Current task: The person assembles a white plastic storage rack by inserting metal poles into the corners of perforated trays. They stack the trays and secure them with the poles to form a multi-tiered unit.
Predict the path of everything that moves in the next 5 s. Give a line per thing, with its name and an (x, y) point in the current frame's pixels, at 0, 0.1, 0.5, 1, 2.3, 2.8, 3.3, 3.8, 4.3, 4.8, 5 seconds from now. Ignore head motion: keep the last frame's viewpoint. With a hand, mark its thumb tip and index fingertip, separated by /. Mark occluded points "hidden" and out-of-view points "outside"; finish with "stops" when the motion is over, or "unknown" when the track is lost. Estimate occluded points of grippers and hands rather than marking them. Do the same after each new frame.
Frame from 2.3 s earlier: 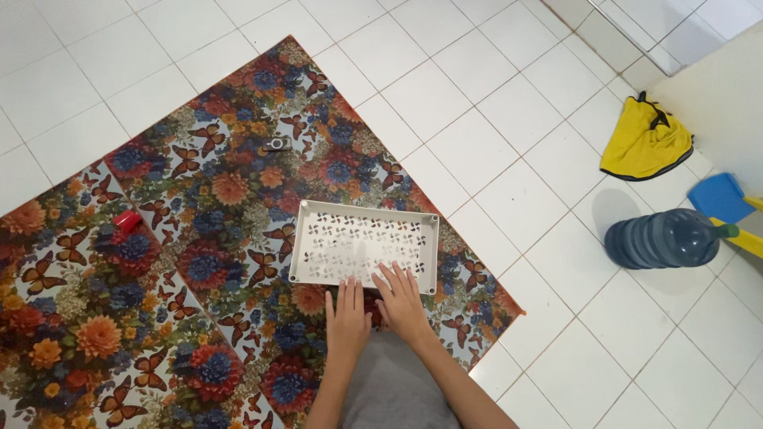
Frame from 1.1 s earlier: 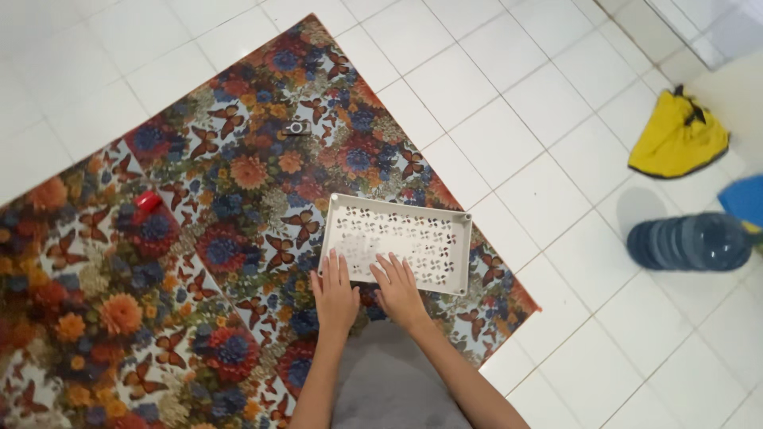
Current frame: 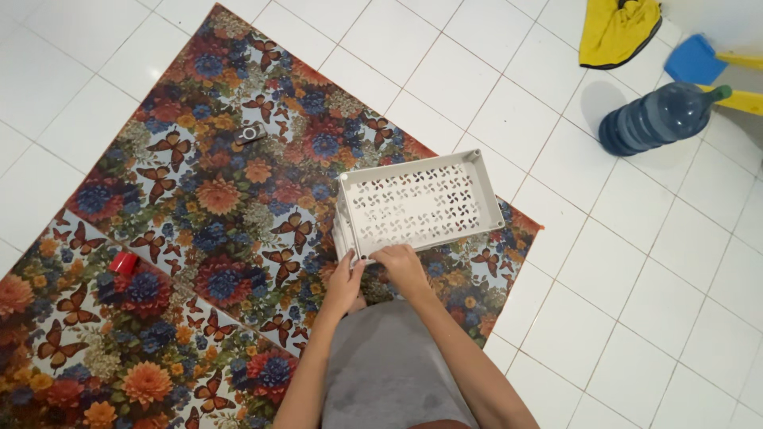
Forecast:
white perforated plastic tray: (420, 204) (416, 202) (407, 205) (408, 204) (348, 220) (339, 203) (349, 231) (337, 213) (335, 202) (340, 184) (344, 185)
white multi-tier storage rack: (384, 236) (380, 237) (367, 239) (366, 243) (364, 251) (375, 244) (453, 230) (441, 223) (434, 220) (398, 251) (394, 258)
left hand: (362, 263)/(351, 251) (362, 261)/(356, 253) (350, 257)/(352, 252) (358, 257)/(359, 255) (432, 245)/(427, 225) (419, 231)/(413, 226) (407, 235)/(395, 228) (410, 223)/(402, 226) (395, 238)/(389, 236) (374, 258)/(366, 259) (370, 255)/(359, 254)
right hand: (382, 276)/(374, 260) (379, 260)/(372, 254) (361, 268)/(360, 255) (368, 254)/(366, 251) (419, 242)/(417, 220) (408, 234)/(408, 229) (402, 240)/(402, 238) (398, 242)/(403, 236) (402, 256)/(398, 242) (413, 214)/(410, 206) (407, 230)/(406, 223)

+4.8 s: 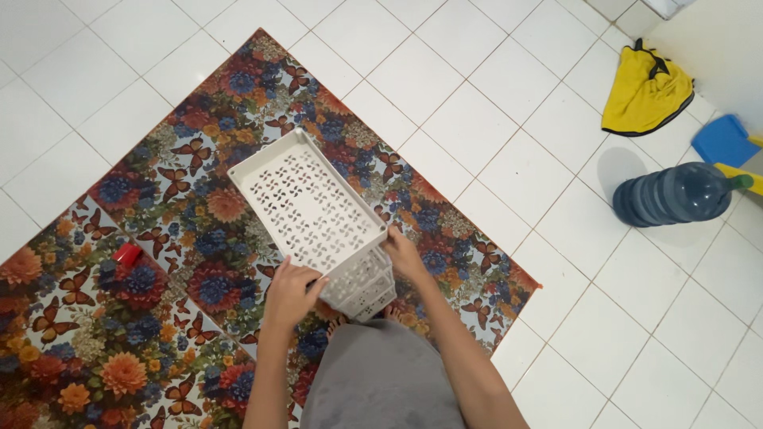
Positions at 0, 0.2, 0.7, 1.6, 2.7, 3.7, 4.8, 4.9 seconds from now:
white perforated plastic tray: (308, 205) (312, 206) (303, 224) (298, 221) (283, 225) (303, 239) (281, 235) (282, 235)
white multi-tier storage rack: (355, 276) (351, 283) (378, 264) (381, 265) (347, 266) (346, 270) (381, 276) (381, 276)
left hand: (326, 280)/(320, 280) (323, 276)/(313, 274) (357, 250)/(343, 261) (338, 241)/(331, 252) (327, 271)/(320, 273) (319, 281)/(321, 278) (349, 254)/(339, 263) (348, 253)/(339, 266)
right hand: (379, 242)/(378, 234) (371, 257)/(371, 250) (352, 271)/(351, 264) (339, 264)/(349, 265) (356, 291)/(342, 267) (345, 269)/(346, 274) (345, 278)/(340, 268) (346, 279)/(343, 266)

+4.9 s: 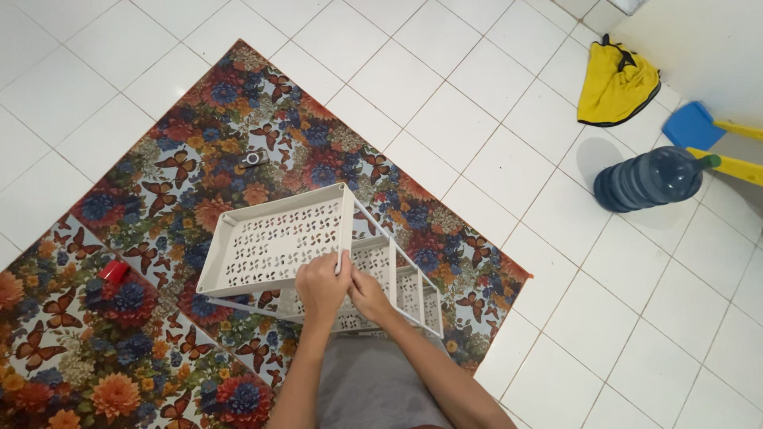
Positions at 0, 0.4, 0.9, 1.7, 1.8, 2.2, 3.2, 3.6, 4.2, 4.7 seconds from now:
white perforated plastic tray: (278, 240) (275, 249) (275, 244) (279, 227) (282, 222) (279, 223) (284, 249) (290, 230) (294, 246) (289, 249)
white multi-tier storage rack: (379, 274) (390, 277) (391, 279) (357, 293) (351, 295) (365, 253) (379, 273) (366, 260) (355, 273) (362, 283)
left hand: (345, 253)/(337, 267) (332, 248)/(330, 258) (329, 250)/(325, 260) (327, 296)/(317, 300) (321, 289)/(310, 288) (342, 267)/(325, 261) (341, 256)/(331, 266) (338, 279)/(330, 293) (331, 307)/(318, 294) (320, 301)/(318, 265)
right hand: (344, 280)/(340, 268) (333, 278)/(338, 271) (328, 281)/(341, 285) (371, 239)/(365, 229) (359, 255)/(357, 247) (344, 272)/(341, 263) (337, 282)/(358, 281) (371, 248)/(348, 248) (363, 256)/(329, 270) (367, 256)/(361, 240)

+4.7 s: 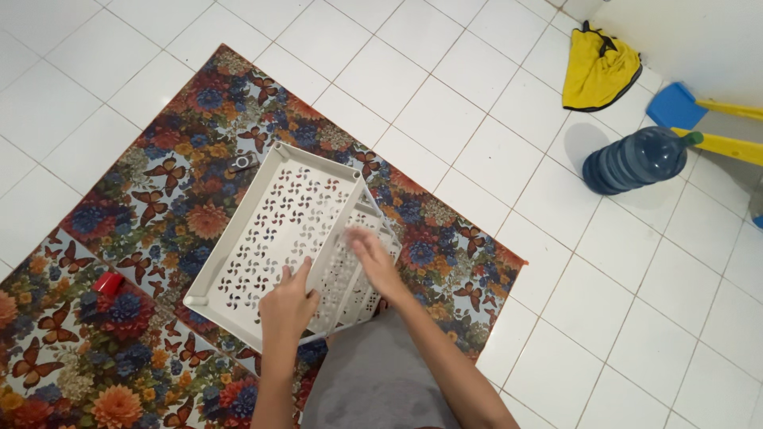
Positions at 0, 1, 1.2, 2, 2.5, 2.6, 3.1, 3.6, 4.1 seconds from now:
white perforated plastic tray: (277, 242) (276, 234) (277, 248) (267, 253) (278, 247) (282, 248) (341, 242) (361, 245) (392, 234)
white multi-tier storage rack: (352, 272) (386, 245) (390, 251) (368, 250) (363, 252) (362, 256) (346, 261) (358, 263) (373, 256)
left hand: (311, 292)/(307, 256) (352, 246)/(337, 248) (339, 241)/(334, 249) (336, 254)/(327, 269) (353, 262)/(343, 270) (360, 267)/(351, 272) (268, 269)/(243, 257) (298, 279)/(296, 275) (319, 283)/(320, 274)
right hand: (355, 244)/(350, 230) (342, 266)/(345, 253) (339, 270)/(344, 260) (347, 280)/(356, 281) (352, 272)/(348, 253) (363, 251)/(356, 241) (416, 232)/(417, 212) (370, 241)/(372, 214) (323, 267)/(317, 259)

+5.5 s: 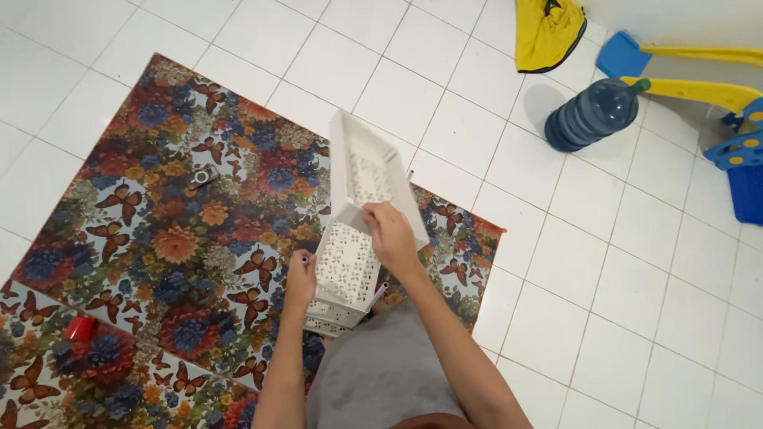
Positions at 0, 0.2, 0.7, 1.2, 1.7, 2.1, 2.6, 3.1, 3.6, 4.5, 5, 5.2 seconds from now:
white perforated plastic tray: (372, 176) (345, 214) (340, 204) (338, 203) (310, 216) (258, 293) (214, 392) (224, 360) (222, 339) (234, 336) stops
white multi-tier storage rack: (351, 265) (341, 276) (306, 246) (288, 219) (347, 238) (347, 238) (347, 238) (347, 238) (347, 238) (347, 238) (361, 226) (361, 219)
grey metal pole: (306, 262) (304, 256) (273, 256) (294, 277) (356, 272) (402, 269) (402, 269) (402, 269) (402, 269) (402, 269) (402, 269) (382, 271)
left hand: (313, 251)/(308, 253) (311, 250)/(308, 253) (279, 249)/(283, 243) (301, 265)/(296, 254) (286, 284)/(296, 269) (282, 372)/(273, 360) outside (245, 395)/(242, 395) (245, 374)/(240, 374) (263, 339)/(251, 335) (358, 313)/(351, 301) (370, 300)/(367, 286)
right hand: (369, 224)/(367, 208) (335, 257)/(347, 229) (334, 287)/(336, 279) (339, 284)/(338, 278) (334, 299)/(330, 296) (310, 377)/(300, 379) (303, 401)/(294, 405) (278, 348)/(270, 351) (273, 334)/(269, 337) (274, 334)/(266, 334) (366, 323)/(371, 334) (372, 292)/(399, 285)

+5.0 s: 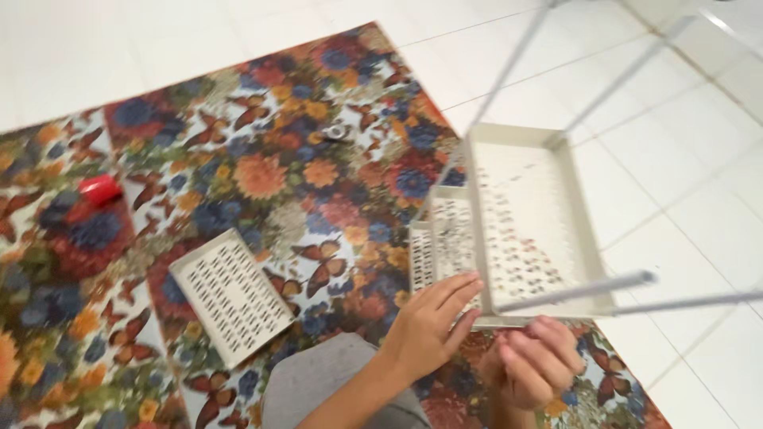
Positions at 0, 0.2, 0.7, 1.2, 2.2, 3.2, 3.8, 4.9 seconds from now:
white multi-tier storage rack: (513, 226) (512, 222) (512, 222) (516, 229) (525, 238) (523, 252) stops
grey metal pole: (575, 292) (545, 279) (514, 263) (504, 266) (497, 265) (423, 180) (337, 235) (341, 261)
left hand: (474, 316)/(478, 281) (496, 317)/(507, 287) (480, 296)/(491, 277) (490, 299)/(499, 266) (480, 282)/(484, 264) (390, 262)/(405, 241) (340, 260)/(327, 249) (340, 269)/(324, 258)
right hand: (496, 329)/(508, 349) (519, 294)/(598, 299) (496, 270)/(508, 252) (499, 256)/(484, 275) (480, 273)/(475, 274) (424, 233)/(411, 234) (345, 263)/(348, 256) (350, 264)/(359, 256)

